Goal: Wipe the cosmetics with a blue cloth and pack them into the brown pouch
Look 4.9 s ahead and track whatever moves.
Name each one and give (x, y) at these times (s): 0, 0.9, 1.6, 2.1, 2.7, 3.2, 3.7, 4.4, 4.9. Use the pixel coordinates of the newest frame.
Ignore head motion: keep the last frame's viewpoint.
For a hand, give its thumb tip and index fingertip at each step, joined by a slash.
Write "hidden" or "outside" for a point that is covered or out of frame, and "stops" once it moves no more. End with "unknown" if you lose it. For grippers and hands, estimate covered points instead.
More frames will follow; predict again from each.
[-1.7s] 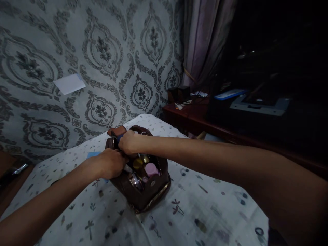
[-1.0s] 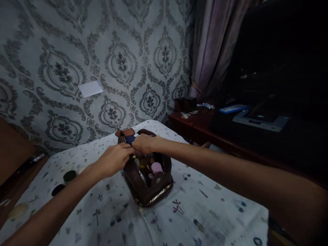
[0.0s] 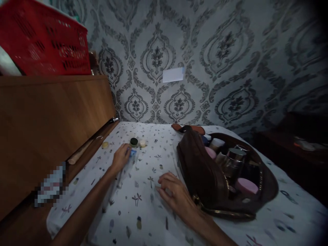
blue cloth: (133, 153) (149, 175) (146, 174) (150, 181) (154, 178) (153, 184) (153, 176) (151, 172) (148, 183)
green jar with dark lid: (134, 142) (156, 165) (158, 174) (156, 179) (160, 178) (160, 178) (160, 173) (155, 175) (148, 178)
left hand: (131, 149)/(133, 150) (158, 160)/(158, 157) (149, 156)/(151, 162) (157, 164)/(158, 173) (160, 172)/(160, 171) (160, 170)/(159, 175) (163, 179)/(160, 166) (162, 175)/(156, 161) (154, 168)/(152, 167)
right hand: (159, 185)/(163, 195) (164, 174)/(162, 164) (157, 181)/(157, 169) (153, 189)/(158, 172) (158, 186)/(161, 174) (154, 187)/(162, 179) (165, 173)/(158, 180) (172, 176)/(163, 174) (169, 182)/(157, 173)

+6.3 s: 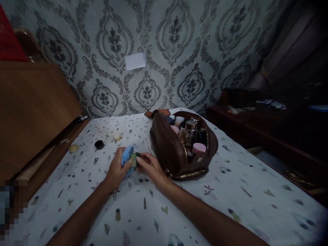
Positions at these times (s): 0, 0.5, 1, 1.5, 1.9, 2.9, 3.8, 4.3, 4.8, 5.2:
blue cloth: (127, 158) (126, 169) (125, 176) (135, 157) (144, 138) hidden (167, 142) (163, 142) (143, 152) (105, 144)
green jar with dark lid: (135, 160) (133, 163) (134, 162) (146, 153) (162, 152) (183, 132) (186, 135) (187, 137) hidden hidden
small jar with black lid: (99, 145) (99, 145) (99, 145) (99, 145) (99, 145) (99, 145) (99, 145) (99, 145) (99, 145) (106, 147)
left hand: (132, 158)/(130, 153) (130, 155)/(132, 162) (131, 149)/(135, 158) (145, 139)/(141, 146) (150, 134)/(151, 132) unknown
right hand: (137, 157)/(137, 157) (130, 169)/(134, 160) (133, 171)/(129, 155) (146, 162)/(141, 144) (155, 161)/(154, 139) (182, 140)/(179, 131) (183, 136)/(176, 134) (199, 150)/(200, 156) (197, 150)/(186, 147) (155, 183)/(143, 182)

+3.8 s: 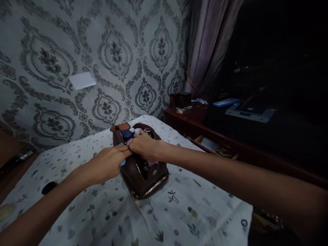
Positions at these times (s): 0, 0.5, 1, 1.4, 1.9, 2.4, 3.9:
blue cloth: (123, 163) (117, 165) (103, 181) (56, 185) (65, 185) (80, 198) (79, 207)
small jar with black lid: (50, 188) (50, 188) (50, 188) (59, 188) (72, 188) (92, 196) (93, 198)
left hand: (115, 161)/(135, 155) (114, 165)/(129, 151) (94, 187)/(106, 166) (53, 191)/(57, 178) (62, 188)/(69, 179) (79, 186)/(83, 196) (73, 192)/(84, 200)
right hand: (138, 150)/(133, 150) (146, 165)/(151, 169) (142, 168)/(135, 167) (100, 231)/(83, 240) (83, 208)/(82, 211) (91, 209)/(92, 190) (81, 214)/(91, 199)

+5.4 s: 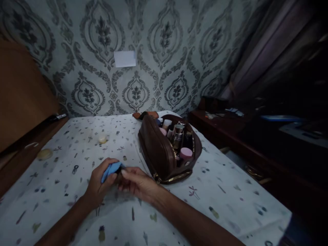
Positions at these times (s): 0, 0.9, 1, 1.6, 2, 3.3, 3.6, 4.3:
blue cloth: (111, 170) (111, 166) (111, 168) (118, 171) (131, 176) (117, 158) (119, 158) (120, 161)
small jar with black lid: (119, 174) (122, 170) (123, 169) (130, 165) (144, 154) (129, 160) (129, 164) (128, 165)
left hand: (116, 170)/(118, 164) (119, 163)/(116, 167) (120, 164)/(116, 168) (124, 163)/(123, 160) (139, 148)/(134, 153) (125, 149)/(127, 156) (125, 152)/(125, 160) (125, 155)/(128, 160)
right hand: (122, 171)/(119, 177) (115, 182)/(119, 161) (116, 182)/(119, 163) (121, 175)/(130, 160) (143, 166)/(141, 142) (127, 164)/(130, 158) (127, 173)/(130, 160) unknown

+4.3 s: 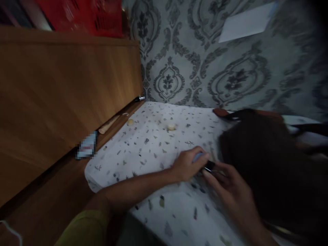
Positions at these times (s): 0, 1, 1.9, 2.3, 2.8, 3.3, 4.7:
blue cloth: (197, 157) (199, 159) (203, 160) (208, 161) (221, 162) outside outside
small jar with black lid: (208, 167) (214, 168) (218, 171) (222, 172) (250, 178) hidden outside
left hand: (208, 154)/(207, 161) (212, 156)/(209, 164) (219, 158)/(210, 166) (226, 155)/(212, 164) (235, 159)/(231, 162) outside outside

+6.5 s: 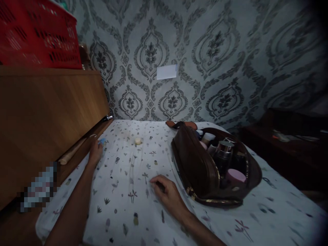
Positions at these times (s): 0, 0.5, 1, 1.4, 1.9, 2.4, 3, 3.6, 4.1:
blue cloth: (101, 141) (109, 147) (135, 142) (134, 153) (112, 154) (121, 154) (131, 156) (146, 170) (157, 175)
small pale yellow jar: hidden hidden hidden (147, 169) (135, 195) (120, 206) (156, 177) (159, 177) (160, 180)
left hand: (102, 142)/(102, 142) (107, 141)/(108, 142) (135, 143)/(137, 141) (132, 150)/(133, 150) (110, 147)/(111, 147) (121, 150)/(123, 150) (133, 147)/(133, 149) (149, 160)/(151, 160) (160, 177)/(163, 174)
right hand: (155, 184)/(150, 184) (154, 183)/(150, 184) (157, 182)/(152, 183) (156, 186)/(155, 172) (148, 192)/(147, 176) (124, 222)/(116, 196) (156, 183)/(151, 172) (159, 180)/(162, 165) (158, 182)/(159, 177)

